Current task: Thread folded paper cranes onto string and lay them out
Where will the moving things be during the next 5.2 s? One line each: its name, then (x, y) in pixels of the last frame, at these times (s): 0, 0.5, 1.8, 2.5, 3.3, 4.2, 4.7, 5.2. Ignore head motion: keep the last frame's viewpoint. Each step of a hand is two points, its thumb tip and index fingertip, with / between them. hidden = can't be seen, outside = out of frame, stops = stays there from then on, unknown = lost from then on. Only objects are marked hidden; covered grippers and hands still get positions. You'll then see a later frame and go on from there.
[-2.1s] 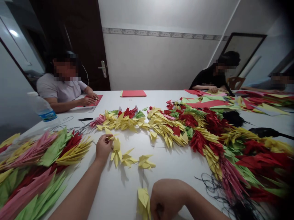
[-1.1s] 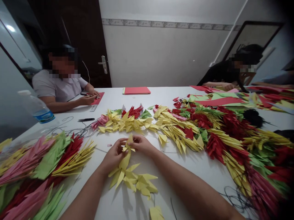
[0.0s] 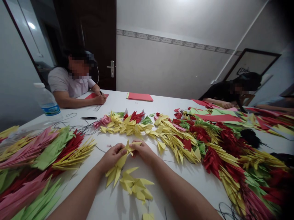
yellow paper crane: (130, 147) (128, 148) (129, 149) (129, 143) (141, 137) (133, 137) stops
yellow paper crane: (117, 169) (116, 167) (116, 170) (117, 160) (123, 152) (124, 152) (126, 149) (126, 148)
left hand: (128, 150)/(125, 153) (126, 146)/(123, 152) (128, 152)/(123, 154) (124, 144)/(121, 147) (125, 152)/(124, 142) (125, 150)/(124, 145) (126, 149)/(124, 145) (126, 148)/(122, 152)
right hand: (129, 145)/(132, 148) (128, 148)/(131, 149) (129, 147)/(132, 149) (133, 142)/(134, 142) (141, 135)/(142, 138) (142, 135)/(144, 133) (128, 148)/(131, 150) (130, 147)/(132, 148)

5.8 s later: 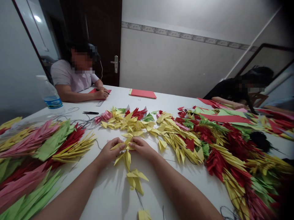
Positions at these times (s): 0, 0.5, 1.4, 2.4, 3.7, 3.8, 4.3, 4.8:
yellow paper crane: (125, 145) (125, 145) (124, 145) (124, 142) (128, 139) (128, 137) (133, 140) (133, 140)
yellow paper crane: (125, 159) (125, 159) (125, 159) (125, 159) (121, 146) (122, 146) (125, 143) (127, 143)
right hand: (129, 144)/(130, 146) (128, 144)/(130, 146) (126, 150)/(131, 150) (131, 148)/(135, 148) (133, 142)/(132, 143) (132, 144)/(131, 144) (130, 142)/(137, 150) (129, 143)/(130, 145)

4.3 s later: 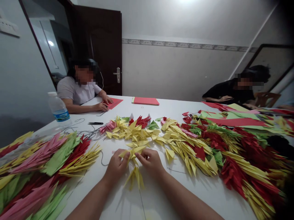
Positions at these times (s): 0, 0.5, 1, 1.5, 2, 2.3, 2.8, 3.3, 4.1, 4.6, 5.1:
yellow paper crane: (130, 155) (133, 156) (132, 155) (132, 155) (129, 156) (128, 157) (131, 159) (133, 154) (137, 158) (139, 161) (145, 161)
yellow paper crane: (136, 177) (136, 177) (136, 177) (136, 177) (136, 177) (136, 177) (137, 188) (141, 186) (146, 177) (147, 175) (144, 171)
left hand: (129, 152)/(131, 156) (132, 155)/(130, 160) (131, 152)/(129, 159) (130, 152)/(127, 160) (131, 152)/(129, 157) (130, 151)/(129, 156) (132, 152)/(134, 152) (133, 153)/(133, 148) (135, 160)/(136, 161) (138, 167)/(143, 158) (133, 160)/(134, 159)
right hand: (136, 153)/(144, 162) (135, 154)/(136, 156) (135, 153)/(136, 157) (134, 157)/(135, 158) (143, 153)/(147, 166) (144, 165)/(145, 171) (139, 180)/(140, 183) (144, 177)/(144, 182) (150, 171)/(150, 177) (148, 173)/(146, 176) (147, 170)/(145, 172)

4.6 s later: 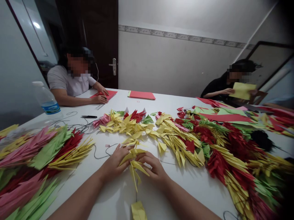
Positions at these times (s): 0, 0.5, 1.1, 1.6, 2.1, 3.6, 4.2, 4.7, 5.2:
yellow paper crane: (131, 142) (131, 147) (127, 147) stops
yellow paper crane: (137, 168) (135, 164) (133, 172) (135, 165) (135, 164) (137, 160) (137, 161) (135, 161) (137, 159)
left hand: (130, 161)/(135, 152) (126, 153)/(127, 153) (122, 148)/(120, 154) (119, 145)/(117, 149) (119, 148)/(118, 145) (136, 157)/(133, 162) (136, 159)/(135, 164) (134, 155)/(130, 161) (137, 160)/(138, 160)
right hand: (140, 166)/(137, 168) (139, 163)/(137, 165) (138, 170)/(135, 173) (140, 163)/(138, 166) (140, 162)/(139, 166) (140, 159)/(141, 162) (140, 157)/(140, 161) (138, 161)/(141, 165) (141, 157)/(143, 162)

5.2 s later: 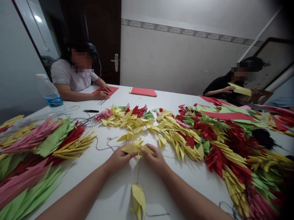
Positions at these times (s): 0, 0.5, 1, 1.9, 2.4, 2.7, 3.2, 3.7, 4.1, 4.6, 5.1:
yellow paper crane: (137, 149) (138, 150) (137, 151) (136, 150) (132, 144) (132, 144) (132, 143) (133, 144) (133, 144) (133, 144) (135, 142)
yellow paper crane: (138, 200) (138, 200) (138, 200) (138, 200) (138, 200) (138, 200) (138, 200) (138, 200) (136, 185) (150, 151) (146, 152)
thin black string: (139, 172) (139, 172) (139, 172) (139, 172) (135, 165) (135, 165) (153, 206) (153, 206) (153, 206) (145, 166) (137, 166)
left hand: (138, 151)/(138, 151) (138, 154)/(138, 155) (136, 151)/(134, 158) (134, 146)/(131, 153) (129, 142)/(129, 147) (130, 143)/(131, 145) (129, 143)/(130, 143) (130, 144)/(130, 146) (130, 144)/(129, 145) (128, 145)/(128, 147) (124, 146)/(122, 145)
right hand: (141, 148)/(143, 154) (141, 149)/(143, 153) (140, 150)/(140, 154) (138, 152)/(138, 153) (138, 155)/(141, 161) (135, 163)/(134, 166) (137, 165)/(140, 164) (135, 213)/(130, 175) (136, 177)/(134, 178) (149, 149)/(147, 152) (147, 151)/(149, 154)

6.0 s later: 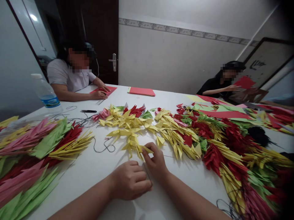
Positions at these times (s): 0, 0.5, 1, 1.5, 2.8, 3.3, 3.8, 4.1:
yellow paper crane: (143, 151) (140, 152) (137, 150) (136, 150) (135, 148) (134, 147) (133, 145) (133, 144)
thin black string: (145, 168) (141, 178) (141, 178) (141, 178) (141, 178) (141, 178) (141, 178) (139, 177)
left hand: (151, 187)/(149, 185) (141, 160)/(132, 157) (133, 148)/(133, 153) (132, 146)/(132, 151) (130, 143)/(130, 150) (130, 142)/(129, 150) (128, 141)/(127, 148) (128, 141)/(126, 148)
right hand: (143, 149)/(144, 152) (141, 150)/(143, 152) (142, 150)/(142, 149) (139, 150)/(144, 152) (138, 152)/(143, 148) (143, 146)/(144, 148) (140, 152)/(143, 160) (133, 163)/(133, 164)

